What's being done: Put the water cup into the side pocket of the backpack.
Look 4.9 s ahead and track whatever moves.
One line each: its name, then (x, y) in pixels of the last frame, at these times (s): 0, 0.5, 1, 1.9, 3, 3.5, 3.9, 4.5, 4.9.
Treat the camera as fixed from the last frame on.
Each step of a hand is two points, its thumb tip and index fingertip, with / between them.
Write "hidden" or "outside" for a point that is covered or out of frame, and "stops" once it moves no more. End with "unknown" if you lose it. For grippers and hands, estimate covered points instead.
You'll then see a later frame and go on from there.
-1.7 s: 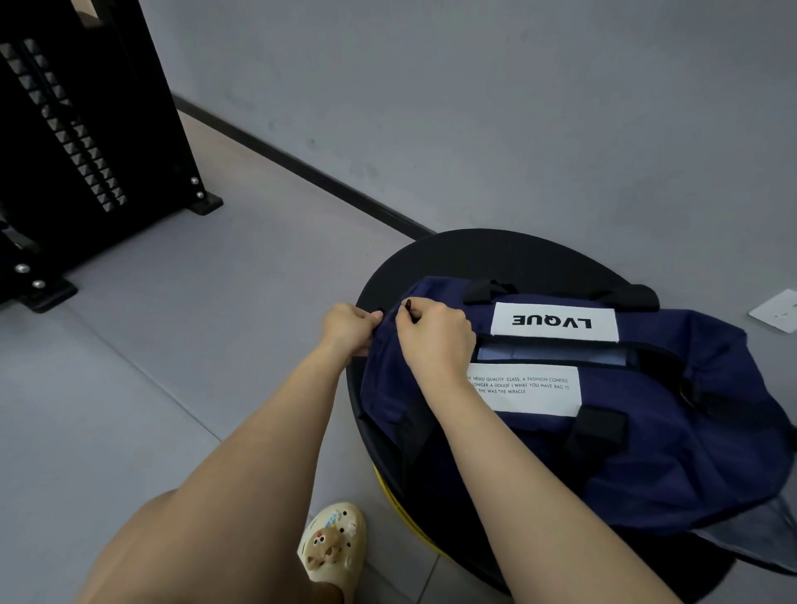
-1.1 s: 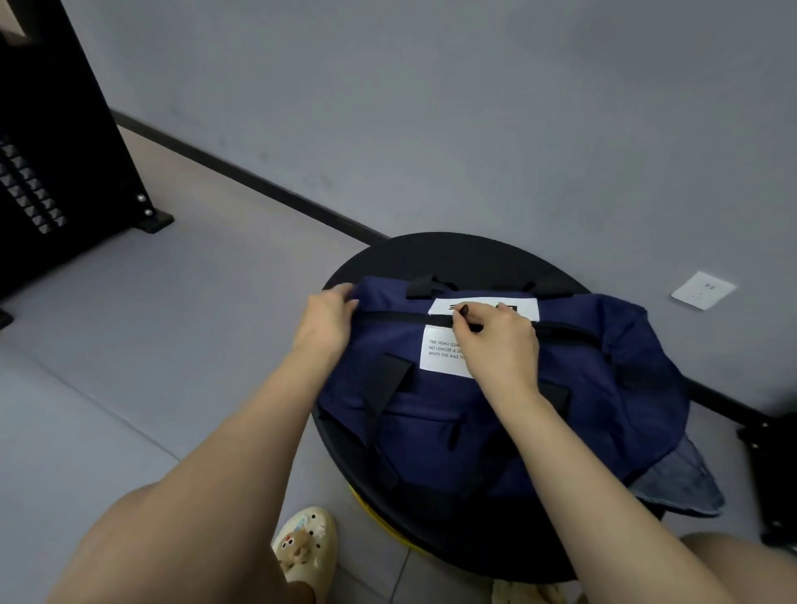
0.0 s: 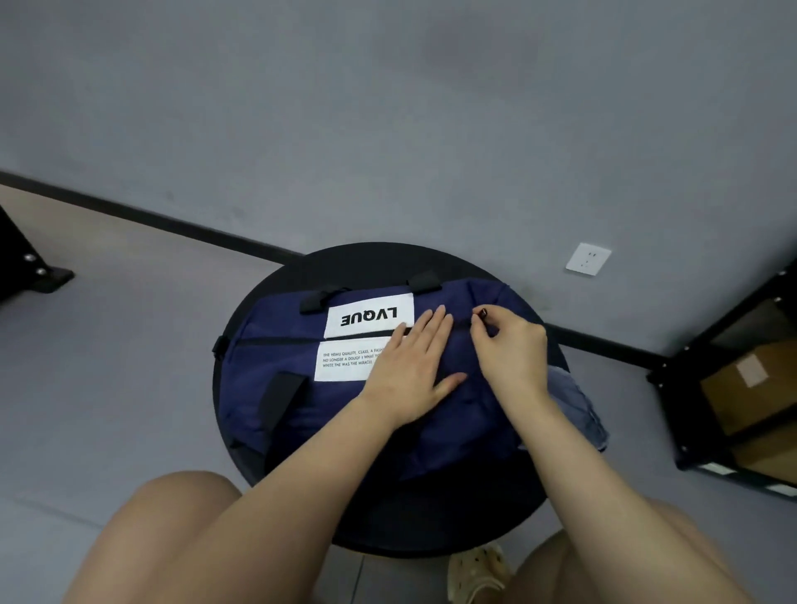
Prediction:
navy duffel bag with white labels: (386, 374) (390, 372) (388, 370) (390, 375) (367, 364) (353, 330) (328, 310) (329, 317) (331, 330)
left hand: (461, 368)/(446, 309) (444, 363)/(448, 316) (430, 353)/(435, 312) (539, 389)/(513, 315) (492, 381)/(507, 341) (394, 353)/(442, 312) (359, 361)/(395, 306) (382, 380)/(395, 316) (400, 530)/(407, 449)
right hand: (478, 313)/(474, 308) (510, 322)/(505, 324) (530, 311)/(526, 314) (566, 333)/(554, 323) (505, 340)/(502, 330) (444, 343)/(462, 286) (413, 357)/(402, 289) (409, 376)/(414, 309) (437, 506)/(415, 442)

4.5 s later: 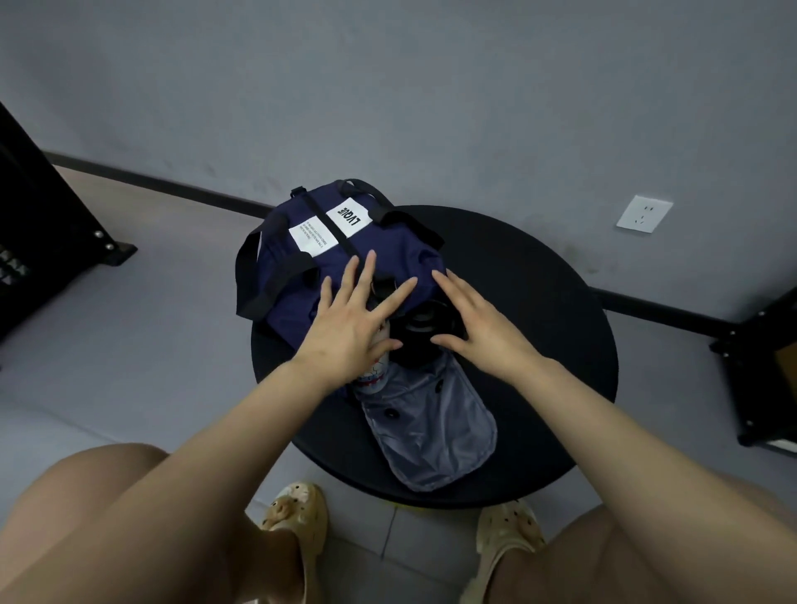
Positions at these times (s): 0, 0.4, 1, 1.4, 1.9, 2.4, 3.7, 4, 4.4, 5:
left hand: (401, 339)/(412, 273) (419, 482)/(427, 407) (387, 446)/(419, 424) (396, 383)/(400, 313) (396, 335)/(402, 277) (402, 341)/(401, 278) (425, 318)/(423, 249) (423, 317)/(427, 254) stops
right hand: (430, 336)/(434, 268) (457, 462)/(437, 401) (478, 440)/(452, 412) (461, 362)/(451, 347) (431, 328)/(425, 291) (433, 329)/(431, 278) (416, 312)/(432, 252) (431, 311)/(442, 261) (451, 366)/(455, 352) (456, 348)/(455, 352)

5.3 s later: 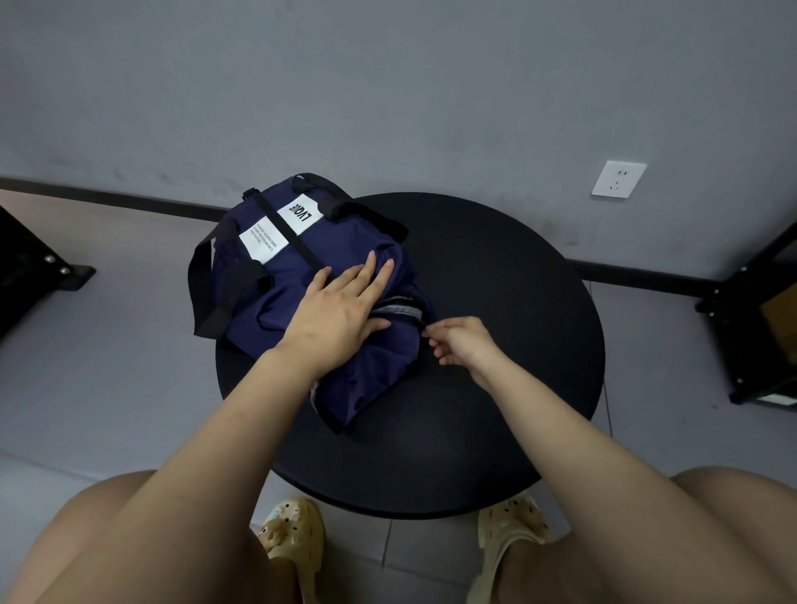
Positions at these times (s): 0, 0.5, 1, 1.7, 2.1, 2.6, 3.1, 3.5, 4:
navy duffel bag with white labels: (315, 286) (313, 290) (304, 286) (293, 294) stops
left hand: (389, 312)/(388, 250) (395, 308)/(390, 251) (342, 322)/(351, 266) (314, 317)/(328, 273) (299, 293)/(309, 268) (304, 335)/(292, 318) (320, 336)/(312, 322) (336, 349)/(331, 304) (333, 343)/(336, 302)
right hand: (428, 333)/(422, 334) (403, 289)/(397, 303) (379, 310)/(366, 326) (347, 326)/(339, 331) (352, 333)/(369, 324) (351, 319)/(349, 302) (352, 312)/(353, 308) (357, 316)/(358, 312) (375, 335)/(383, 322)

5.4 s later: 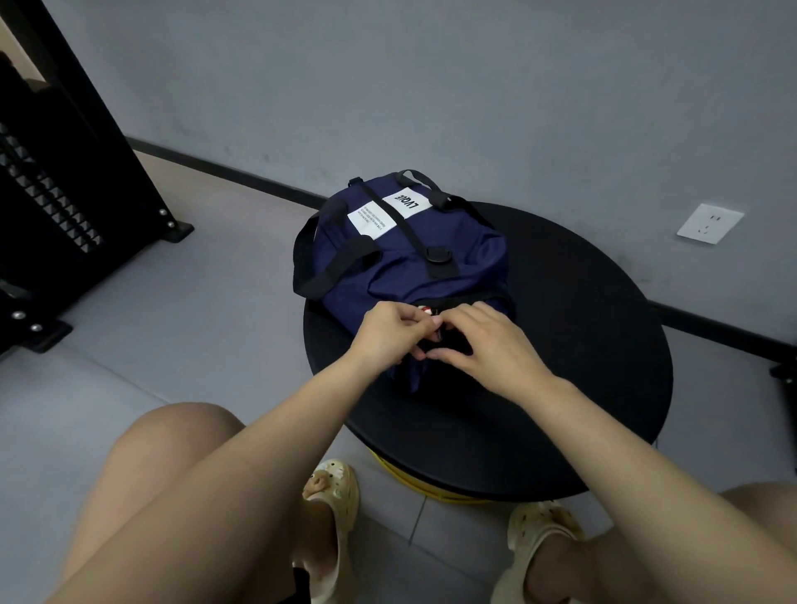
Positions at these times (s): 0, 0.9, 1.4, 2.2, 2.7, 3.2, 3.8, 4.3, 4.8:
navy duffel bag with white labels: (407, 268) (404, 269) (405, 270) (405, 271) (404, 271) (405, 269) (409, 268) (455, 283) (479, 294)
left hand: (440, 316)/(438, 327) (421, 320)/(413, 329) (388, 357)/(384, 368) (391, 383)/(392, 387) (388, 398)/(389, 404) (349, 329)/(340, 285) (380, 303)/(402, 257) (441, 312)/(456, 270) (447, 283)/(447, 253)
right hand: (428, 352)/(437, 324) (455, 305)/(463, 302) (463, 304)/(469, 299) (458, 307)/(463, 299) (451, 308)/(458, 302) (433, 301)/(441, 278) (402, 298)/(419, 251) (514, 320)/(514, 275) (498, 278)/(516, 244)

